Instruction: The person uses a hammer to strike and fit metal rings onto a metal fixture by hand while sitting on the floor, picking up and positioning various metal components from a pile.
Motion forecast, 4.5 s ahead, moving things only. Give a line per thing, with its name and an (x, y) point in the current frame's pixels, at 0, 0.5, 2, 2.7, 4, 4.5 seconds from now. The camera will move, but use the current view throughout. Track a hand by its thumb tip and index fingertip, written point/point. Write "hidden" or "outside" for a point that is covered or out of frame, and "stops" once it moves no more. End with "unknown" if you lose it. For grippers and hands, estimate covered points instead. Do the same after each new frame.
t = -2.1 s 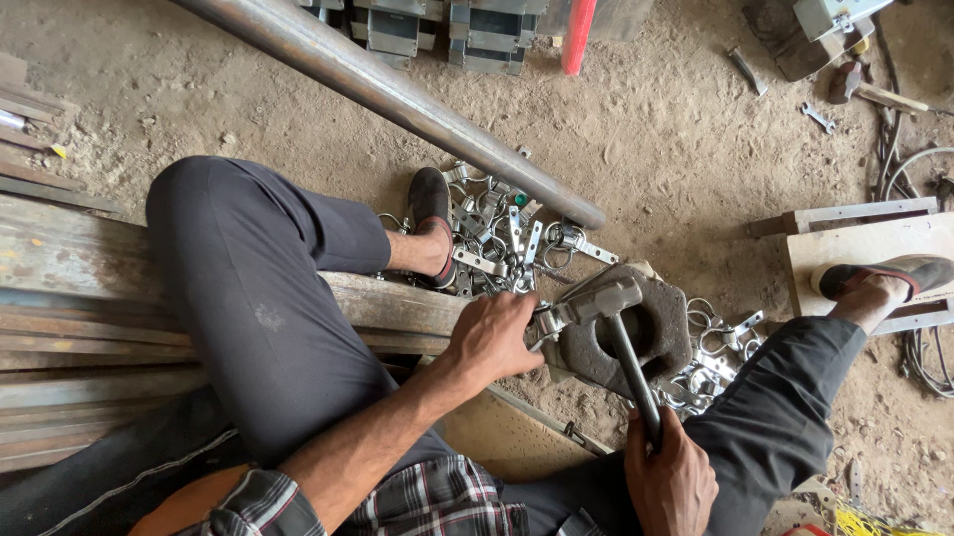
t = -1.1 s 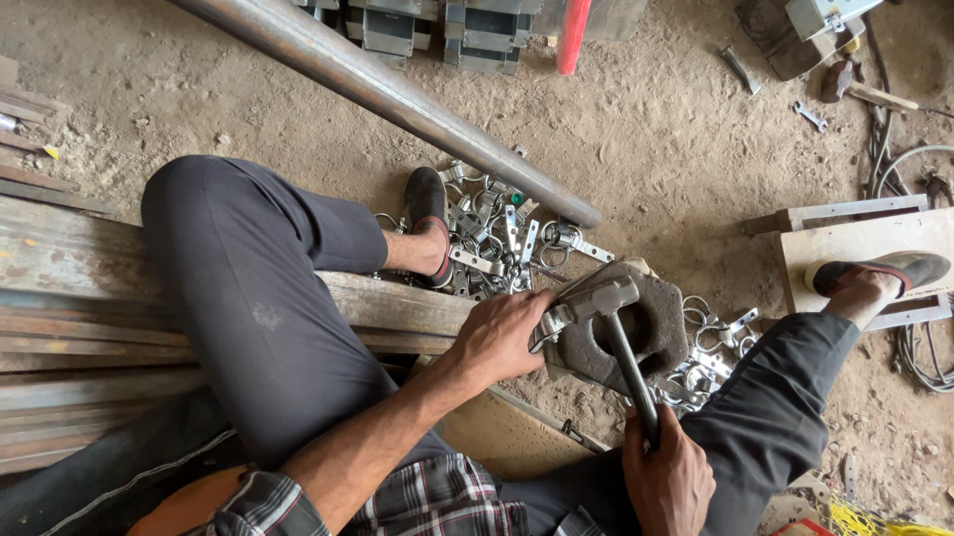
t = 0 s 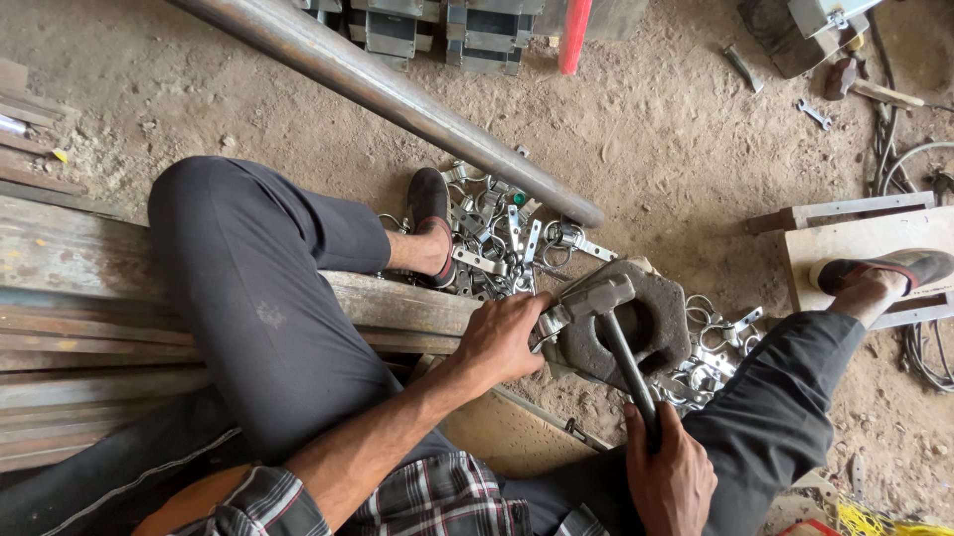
steel hammer with dark metal handle: (620, 342) (702, 387) (729, 408) (717, 408) (649, 349) (648, 348)
right hand: (633, 408)/(652, 413) (679, 440)/(676, 441) (696, 444)/(695, 447) (696, 441)/(695, 441) (658, 422)/(680, 391) (659, 419)/(681, 390)

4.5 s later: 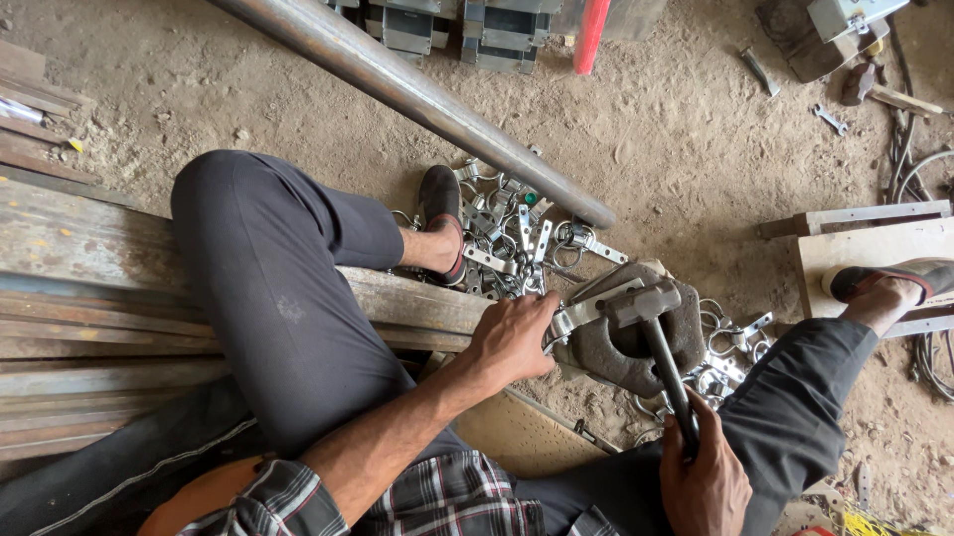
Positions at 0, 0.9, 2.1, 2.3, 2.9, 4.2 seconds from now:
steel hammer with dark metal handle: (660, 348) (660, 347) (661, 346) (661, 346) (658, 347) (687, 343)
right hand: (670, 420)/(692, 391) (670, 417)/(691, 394) (674, 414)/(696, 403) (671, 414)/(693, 406) (667, 414)/(688, 396) (706, 425)/(718, 389)

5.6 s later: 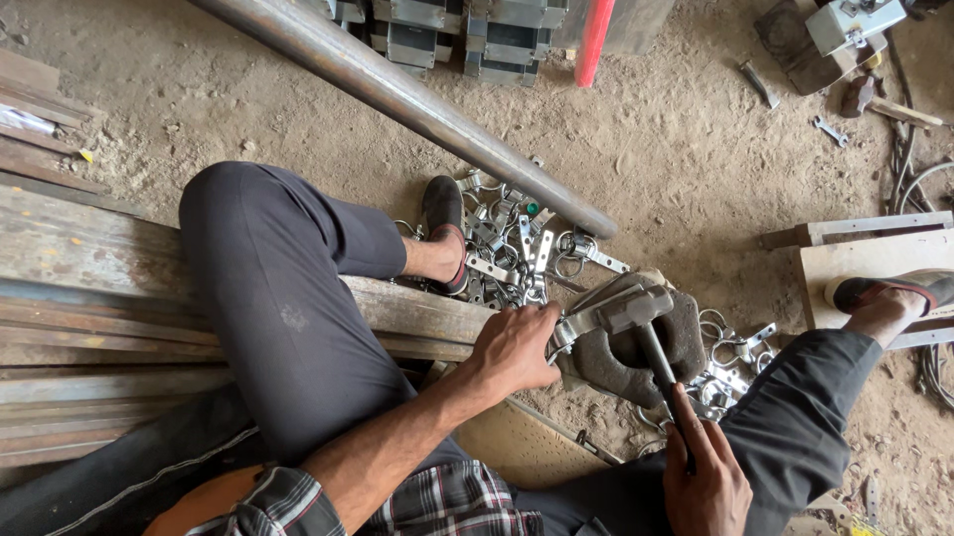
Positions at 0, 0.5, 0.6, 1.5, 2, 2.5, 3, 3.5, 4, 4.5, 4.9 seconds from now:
steel hammer with dark metal handle: (656, 353) (657, 353) (656, 352) (658, 354) (654, 353) (709, 355) (645, 357) (648, 352) stops
right hand: (669, 432)/(682, 384) (671, 434)/(683, 384) (671, 433)/(683, 383) (671, 435)/(683, 384) (669, 431)/(680, 384) (715, 435)/(735, 403) (662, 434)/(670, 388) (659, 429)/(671, 381) (663, 431)/(673, 383) (664, 434)/(675, 387) (671, 427)/(682, 382)

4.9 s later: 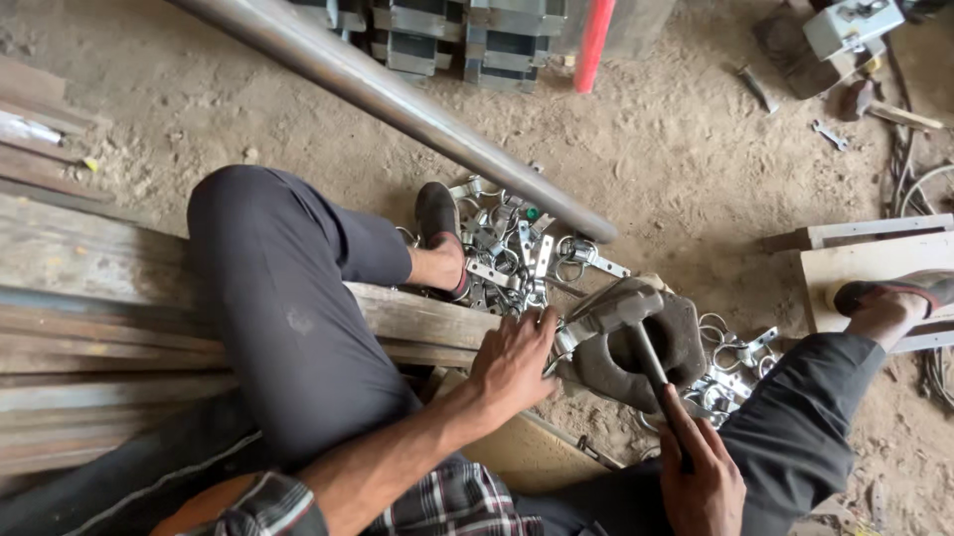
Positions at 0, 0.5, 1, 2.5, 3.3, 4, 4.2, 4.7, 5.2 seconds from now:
steel hammer with dark metal handle: (647, 353) (647, 349) (631, 345) (651, 344) (656, 342) (705, 358) (722, 349) (746, 353) (652, 360)
shiny metal two-hole bracket with ring: (584, 325) (584, 324) (569, 323) (566, 323) (583, 316) (596, 313) (595, 300) (590, 303) (581, 317)
left hand: (557, 386)/(557, 311) (530, 363)/(536, 312) (533, 376)/(526, 314) (535, 380)/(537, 300) (541, 378)/(541, 302) (545, 376)/(543, 299) (539, 360)/(541, 311) (571, 347)/(552, 319) (556, 347)/(548, 326)
right hand: (673, 433)/(683, 386) (666, 432)/(676, 387) (645, 411)/(657, 372) (678, 425)/(683, 375) (674, 419)/(682, 373) (709, 423)/(725, 394) (718, 417)/(735, 388) (730, 435)/(760, 399) (660, 433)/(676, 387)

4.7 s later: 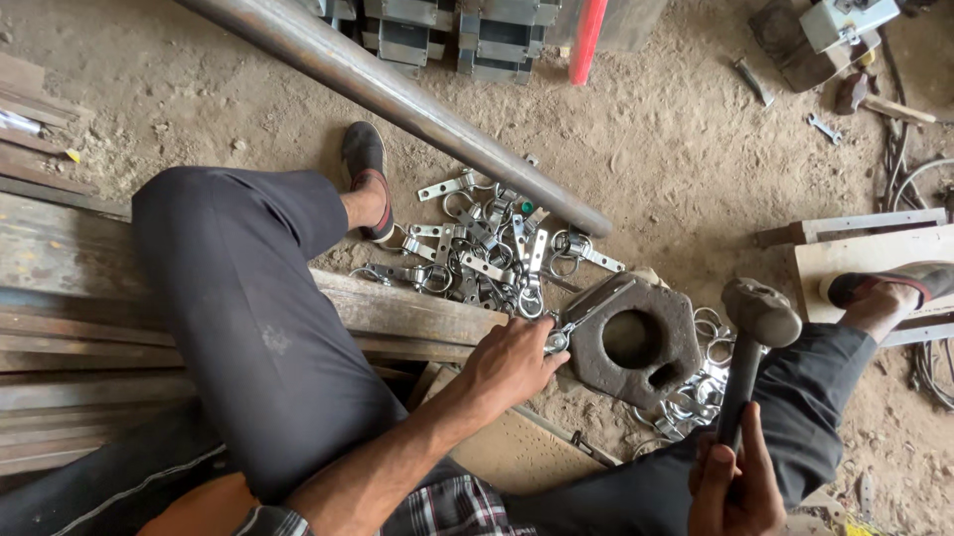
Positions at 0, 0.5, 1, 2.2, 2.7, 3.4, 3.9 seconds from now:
steel hammer with dark metal handle: (742, 369) (646, 374) (682, 379) (617, 369) stops
left hand: (564, 358)/(545, 328) (549, 357)/(542, 336) (559, 376)/(538, 312) (541, 382)/(537, 313) (530, 379)/(533, 308) (533, 380)/(532, 312) (535, 396)/(527, 317)
right hand: (724, 453)/(755, 416) (654, 449)/(670, 402) (670, 454)/(700, 417) (629, 456)/(643, 399) (627, 448)/(643, 399) (631, 449)/(645, 398) (632, 443)/(650, 403)

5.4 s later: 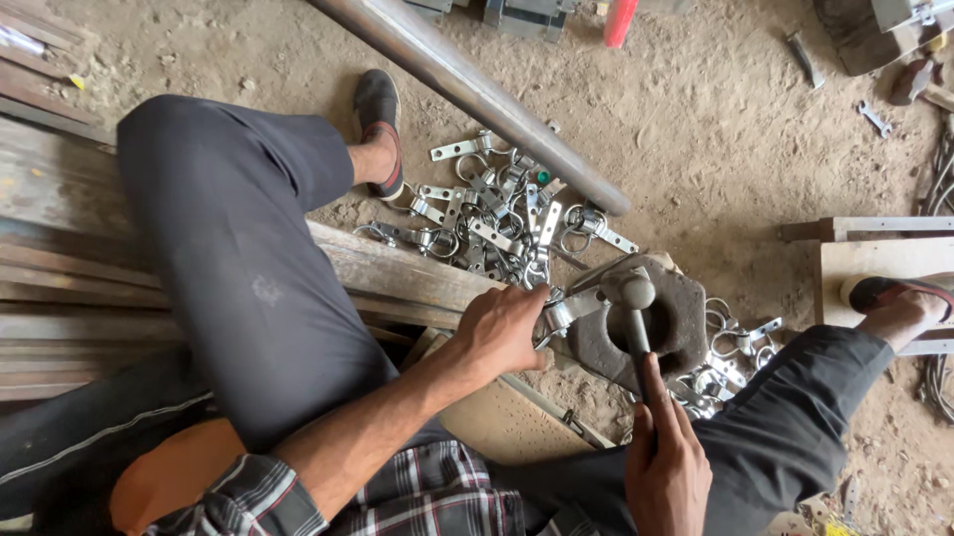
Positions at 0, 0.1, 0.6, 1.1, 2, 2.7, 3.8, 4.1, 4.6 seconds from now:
steel hammer with dark metal handle: (638, 332) (637, 337) (716, 361) (631, 350) (647, 336) (648, 348) (634, 347) (626, 349) (669, 363)
shiny metal two-hole bracket with ring: (584, 302) (585, 303) (584, 307) (575, 307) (576, 305) (575, 304) (569, 303) (565, 314) (572, 308)
left hand: (539, 370)/(541, 289) (539, 369)/(541, 289) (538, 376)/(536, 291) (531, 370)/(530, 301) (523, 369)/(521, 297) (530, 360)/(523, 297) (520, 358)/(526, 270) (510, 372)/(510, 306) (513, 366)/(514, 310)
right hand: (642, 410)/(656, 357) (639, 411)/(657, 357) (699, 441)/(739, 411) (631, 429)/(644, 373) (653, 415)/(664, 366) (654, 421)/(667, 372) (647, 405)/(660, 363) (642, 402)/(661, 350) (658, 407)/(682, 359)

